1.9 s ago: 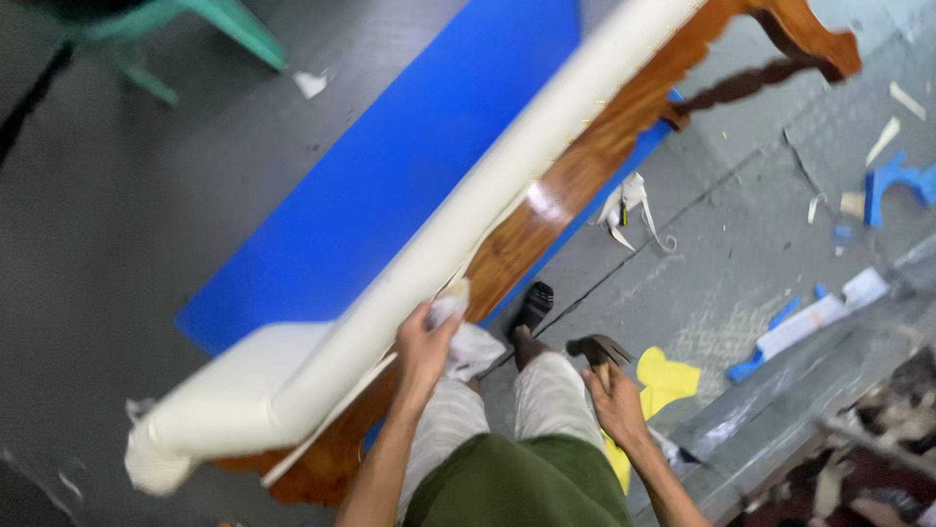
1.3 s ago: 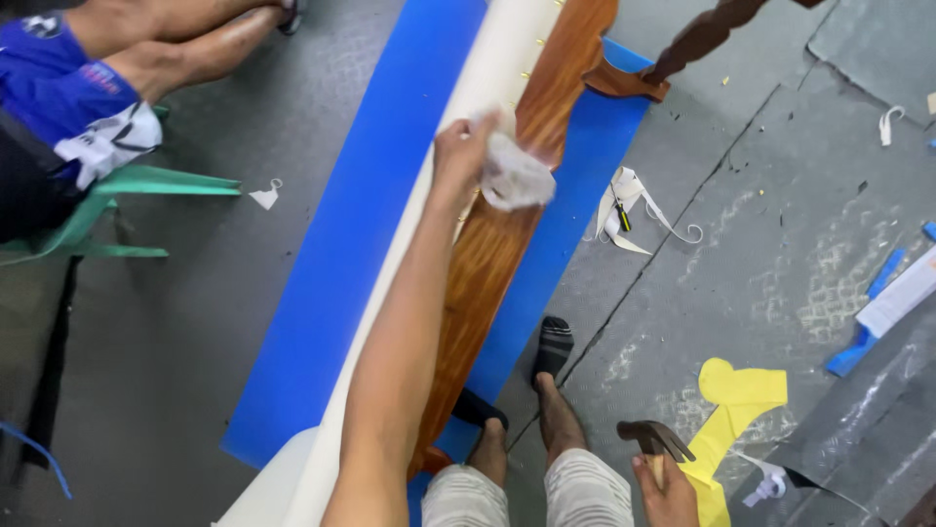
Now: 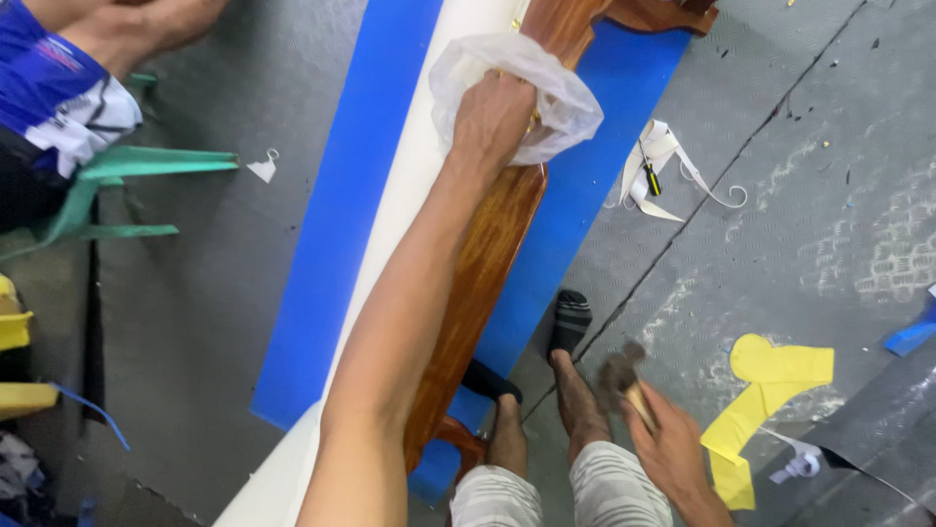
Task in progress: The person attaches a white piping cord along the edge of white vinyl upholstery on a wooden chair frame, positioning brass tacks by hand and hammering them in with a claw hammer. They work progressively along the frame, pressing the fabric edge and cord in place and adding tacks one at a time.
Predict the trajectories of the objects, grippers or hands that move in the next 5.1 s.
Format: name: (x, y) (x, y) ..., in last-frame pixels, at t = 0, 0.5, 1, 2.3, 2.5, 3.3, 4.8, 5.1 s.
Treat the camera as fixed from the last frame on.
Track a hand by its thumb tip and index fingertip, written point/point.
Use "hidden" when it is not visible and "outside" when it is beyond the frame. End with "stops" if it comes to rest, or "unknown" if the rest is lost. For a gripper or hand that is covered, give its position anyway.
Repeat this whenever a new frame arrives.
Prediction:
claw hammer: (629, 384) (474, 243) (422, 172) (466, 201) stops
plastic bag of brass tacks: (526, 100) (544, 99) (565, 97) hidden hidden hidden hidden (615, 135)
brass tack: hidden hidden hidden (464, 303) (452, 299) (450, 292) stops
right hand: (620, 397)/(629, 373) (453, 243)/(448, 204) (408, 213)/(399, 184) (474, 302)/(475, 292) (466, 294)/(465, 286) (471, 286)/(467, 277) stops

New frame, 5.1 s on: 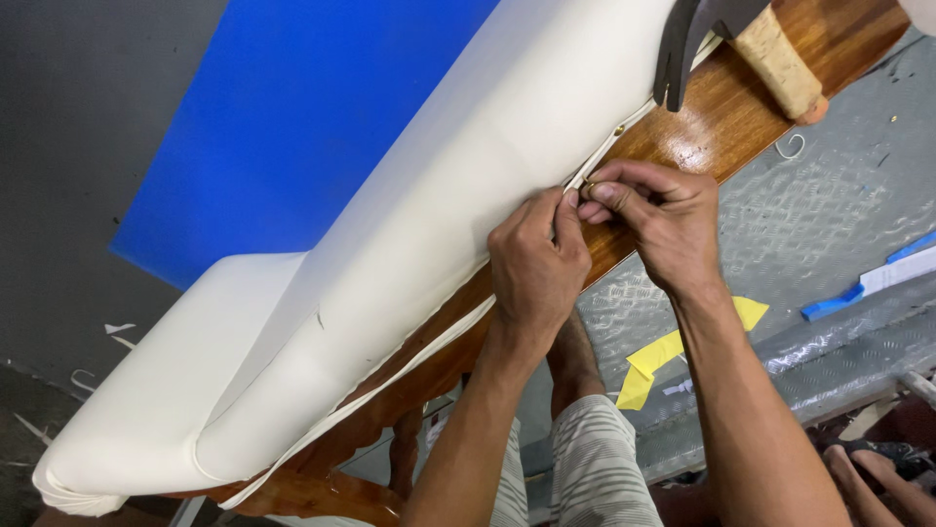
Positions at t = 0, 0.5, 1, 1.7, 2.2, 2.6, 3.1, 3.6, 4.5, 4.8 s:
claw hammer: (743, 29) (743, 29) (743, 29) (743, 29) (743, 29) (743, 29) (743, 29) (730, 32) (649, 246) (645, 235)
white piping cord: (453, 331) (452, 329) (451, 330) (445, 326) (448, 328) (449, 326) (424, 345) (418, 350) (422, 339) (423, 335)
brass tack: (586, 186) (587, 180) (583, 174) (584, 176) (579, 173) (574, 168) (573, 178) stops
left hand: (570, 195)/(572, 194) (570, 196)/(570, 187) (568, 198)/(567, 179) (568, 201)/(567, 183) (569, 197)/(567, 181) (566, 193)/(568, 195) (548, 178)/(542, 205) (544, 174)/(542, 219) (556, 177)/(545, 215) (554, 179)/(545, 220)
right hand: (600, 184)/(596, 174) (598, 180)/(595, 169) (594, 174)/(588, 165) (598, 177)/(592, 169) (592, 173)/(587, 164) (581, 170)/(580, 161) (629, 177)/(637, 153) (719, 63)/(762, 14) (605, 251)/(610, 236) (603, 249)/(618, 226)

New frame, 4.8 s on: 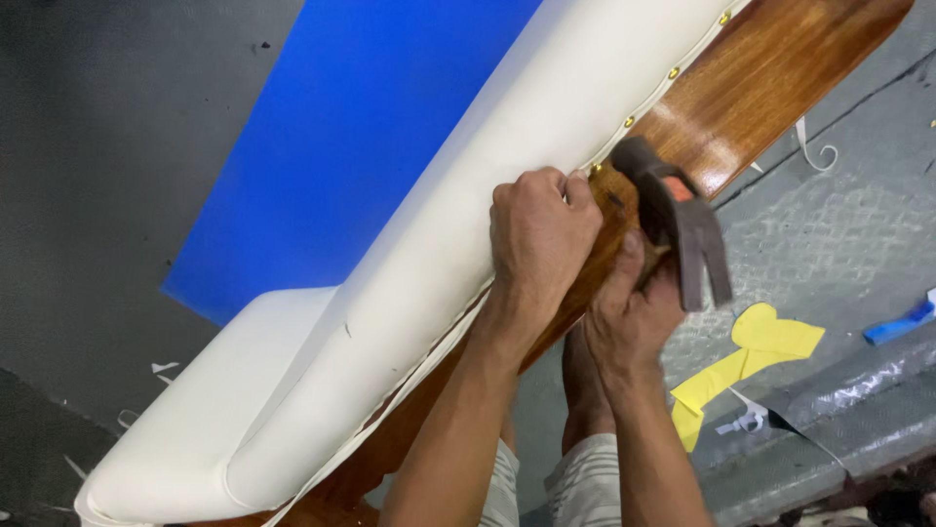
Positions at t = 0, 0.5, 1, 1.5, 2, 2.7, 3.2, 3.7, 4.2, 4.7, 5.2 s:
claw hammer: (673, 222) (660, 240) (676, 264) (637, 253) (638, 260) (637, 269) (612, 223) (648, 260) (615, 216) (646, 259) (695, 67)
white piping cord: (453, 337) (453, 335) (451, 335) (565, 180) (564, 185) (562, 188) (448, 337) (464, 322) (462, 325) (455, 331) (457, 337)
left hand: (576, 175)/(570, 217) (577, 172)/(568, 205) (574, 178)/(560, 213) (557, 192)/(526, 218) (559, 199)/(520, 219) (562, 203)/(518, 230) (537, 233)/(508, 249) (532, 238)/(514, 244) (534, 235)/(512, 244) (532, 239)/(512, 247) (532, 238)/(504, 253)
right hand: (631, 242)/(645, 218) (616, 240)/(640, 208) (628, 286)/(627, 277) (599, 268)/(586, 277) (590, 259)/(577, 266) (589, 263)/(581, 254) (577, 238)/(565, 241) (597, 254)/(592, 232) (579, 235)/(569, 223) (598, 267)/(586, 249) (663, 93)/(707, 50)

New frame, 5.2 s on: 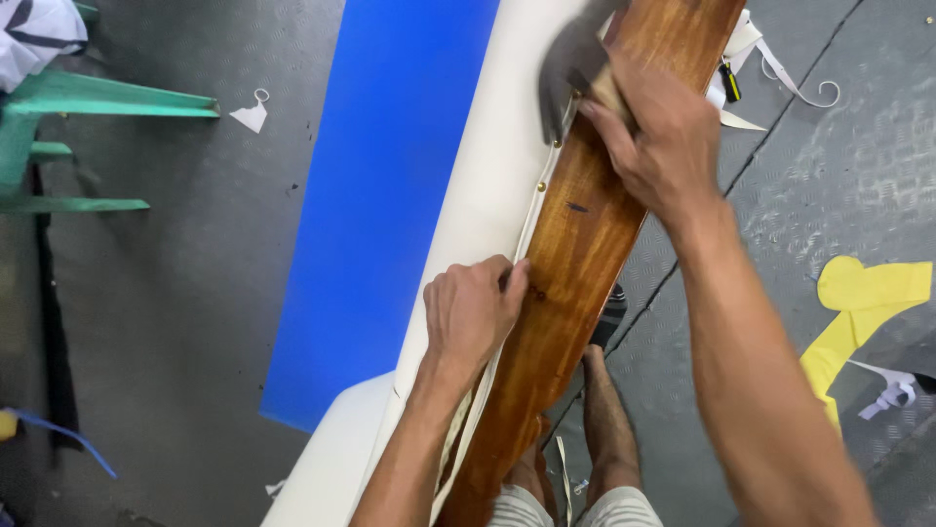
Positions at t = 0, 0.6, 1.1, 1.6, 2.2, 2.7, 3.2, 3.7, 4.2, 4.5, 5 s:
white piping cord: (487, 373) (485, 384) (486, 378) (483, 389) (495, 413) (490, 408) (494, 403) (494, 406) (492, 410) (489, 415) (473, 429)
brass tack: hidden hidden hidden hidden (653, 304) (553, 235) (549, 225) (545, 226) (542, 228) (541, 231) (534, 235)
left hand: (523, 265)/(507, 286) (513, 273)/(502, 290) (506, 270)/(497, 290) (509, 272)/(498, 291) (548, 240)/(546, 255) (537, 238)/(537, 252) (538, 238)/(540, 255) (540, 240)/(543, 259) (542, 244)/(545, 264) (540, 246)/(543, 266) (527, 240)/(532, 264)
right hand: (584, 109)/(603, 64) (567, 110)/(585, 34) outside outside (667, 294)/(654, 291) (567, 226)/(560, 218) (564, 218)/(558, 212) (562, 220)/(557, 213) (559, 225)/(556, 216) (557, 227)/(557, 221) (574, 220)/(570, 206)

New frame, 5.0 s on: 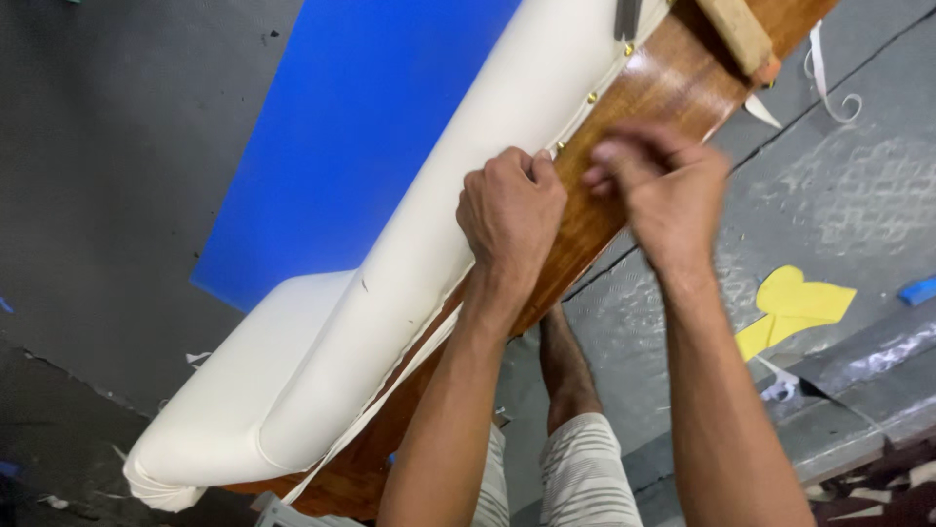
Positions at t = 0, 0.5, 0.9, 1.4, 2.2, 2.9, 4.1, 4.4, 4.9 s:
claw hammer: (727, 23) (679, 5) (646, 223) (621, 239) (593, 212) (604, 207) (644, 246) (644, 233) (616, 205)
white piping cord: (433, 340) (429, 355) (419, 356) (559, 152) (559, 149) (553, 164) (566, 166) stops
left hand: (544, 157)/(539, 186) (538, 156)/(534, 186) (545, 153)/(530, 184) (546, 161)/(532, 196) (543, 161)/(531, 199) (544, 179)/(523, 207) (555, 178)/(528, 215) (557, 178)/(529, 213) (555, 174)/(531, 206)
right hand: (603, 147)/(604, 131) outside (611, 235)/(605, 226) (580, 236)/(576, 235) (570, 227)/(569, 229) (572, 222)/(572, 219) (596, 235)/(580, 242) (594, 227)/(580, 235) (577, 214)/(555, 233)

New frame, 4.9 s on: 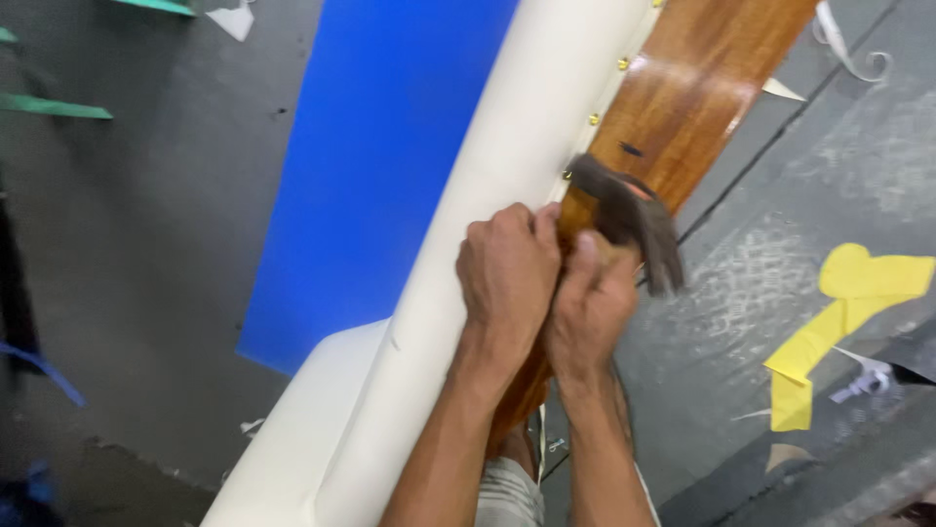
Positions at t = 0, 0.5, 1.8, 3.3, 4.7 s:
claw hammer: (623, 222) (709, 284) (764, 103) outside outside
white piping cord: (557, 195) (552, 203) (538, 279) (538, 279) (472, 399)
brass tack: hidden hidden hidden (806, 212) (567, 216)
left hand: (555, 202)/(538, 237) (544, 221)/(523, 248) (564, 109)/outside (804, 196)/(785, 210) (547, 231)/(546, 229)
right hand: (585, 238)/(568, 259) (664, 299)/(657, 298) (739, 142)/(772, 81) (808, 224)/(806, 195) (577, 212)/(566, 206)

